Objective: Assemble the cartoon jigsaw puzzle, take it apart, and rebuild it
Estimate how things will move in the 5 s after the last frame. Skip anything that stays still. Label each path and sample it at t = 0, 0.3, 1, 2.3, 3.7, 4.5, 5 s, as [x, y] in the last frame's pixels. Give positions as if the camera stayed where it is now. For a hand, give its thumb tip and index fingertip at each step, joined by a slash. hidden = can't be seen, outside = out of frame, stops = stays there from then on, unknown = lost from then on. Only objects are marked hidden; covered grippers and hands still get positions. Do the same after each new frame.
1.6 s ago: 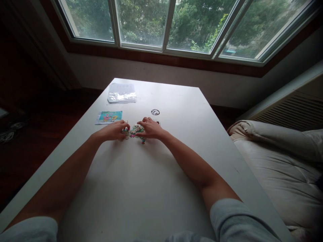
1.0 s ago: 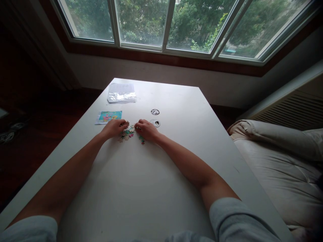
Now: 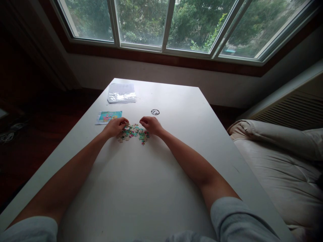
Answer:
pile of colorful jigsaw puzzle pieces: [134, 132] [134, 133] [136, 130] [141, 128] [148, 122] stops
left hand: [127, 125]/[129, 124] [127, 126]/[128, 125] [132, 127]/[133, 124] [146, 136]/[142, 121] [148, 122]/[150, 117] stops
right hand: [141, 123]/[140, 123] [145, 133]/[147, 130] [143, 123]/[142, 123] [163, 130]/[160, 126] [167, 132]/[163, 128] stops

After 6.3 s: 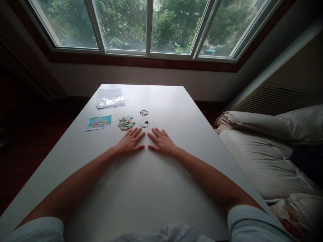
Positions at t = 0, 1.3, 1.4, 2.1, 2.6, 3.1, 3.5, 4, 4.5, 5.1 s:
pile of colorful jigsaw puzzle pieces: [127, 123] [127, 123] [127, 123] [127, 123] [127, 123] [127, 123] [127, 123] [127, 123] [128, 121] [133, 129]

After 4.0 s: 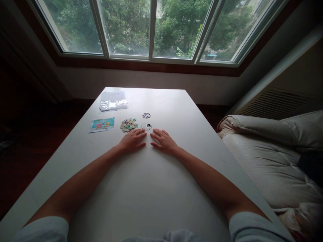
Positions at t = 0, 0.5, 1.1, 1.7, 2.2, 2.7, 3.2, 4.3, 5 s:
pile of colorful jigsaw puzzle pieces: [129, 125] [132, 123] [136, 132] [150, 140] [156, 138] [157, 137] [157, 138] stops
left hand: [145, 143]/[147, 132] [136, 126]/[135, 117] [139, 136]/[141, 126] [152, 150]/[156, 137] [159, 146]/[164, 135] [157, 136]/[161, 129] [157, 137]/[157, 133] [148, 130]/[149, 131] [150, 138]/[151, 137]
right hand: [152, 143]/[150, 134] [157, 135]/[154, 131] [157, 135]/[155, 129] [159, 132]/[157, 128] [165, 126]/[162, 127] [169, 125]/[166, 127] [161, 136]/[160, 133] [167, 129]/[167, 130] [164, 141]/[165, 139]

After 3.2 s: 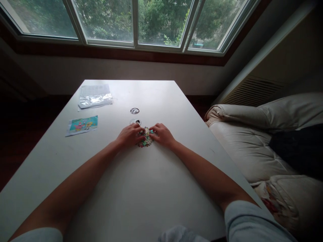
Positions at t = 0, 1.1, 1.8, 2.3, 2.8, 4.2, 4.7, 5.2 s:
left hand: [145, 136]/[145, 132] [134, 129]/[136, 129] [137, 138]/[138, 137] [137, 135]/[139, 135] [128, 124]/[128, 124] [139, 138]/[138, 138] [132, 134]/[133, 134] [129, 131]/[132, 131]
right hand: [149, 135]/[148, 131] [156, 126]/[156, 127] [153, 140]/[154, 137] [153, 135]/[154, 136] [164, 125]/[164, 126] [158, 130]/[156, 131] [155, 131]/[154, 130] [150, 135]/[149, 135]

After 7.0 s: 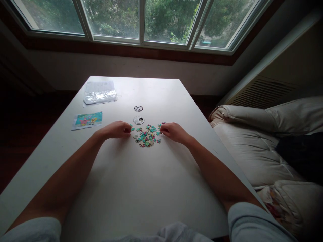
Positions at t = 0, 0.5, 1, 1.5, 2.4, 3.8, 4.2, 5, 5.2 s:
left hand: [129, 134]/[127, 135] [148, 137]/[149, 135] [147, 138]/[148, 137] [149, 139]/[149, 139] [125, 128]/[125, 129] [143, 127]/[142, 128] [149, 135]/[148, 134] [143, 128]/[144, 129] [135, 123]/[137, 123]
right hand: [162, 132]/[162, 134] [155, 142]/[155, 140] [155, 142]/[154, 143] [165, 127]/[166, 130] [153, 135]/[148, 131] [151, 133]/[151, 133] [156, 126]/[156, 128] [154, 130]/[154, 128] [154, 130]/[154, 129]

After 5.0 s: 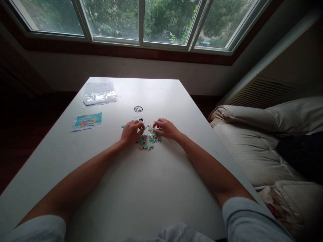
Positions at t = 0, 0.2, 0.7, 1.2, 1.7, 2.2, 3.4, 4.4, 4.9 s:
left hand: [143, 129]/[144, 130] [135, 124]/[137, 125] [138, 127]/[139, 128] [139, 129]/[140, 129] [145, 135]/[145, 135] [145, 137]/[145, 134] [145, 135]/[147, 135] [140, 130]/[143, 130] [127, 123]/[129, 121]
right hand: [154, 131]/[154, 129] [154, 132]/[154, 131] [156, 123]/[157, 125] [156, 126]/[155, 126] [152, 138]/[151, 136] [151, 137]/[152, 134] [155, 130]/[155, 129] [169, 121]/[167, 120] [165, 122]/[165, 122]

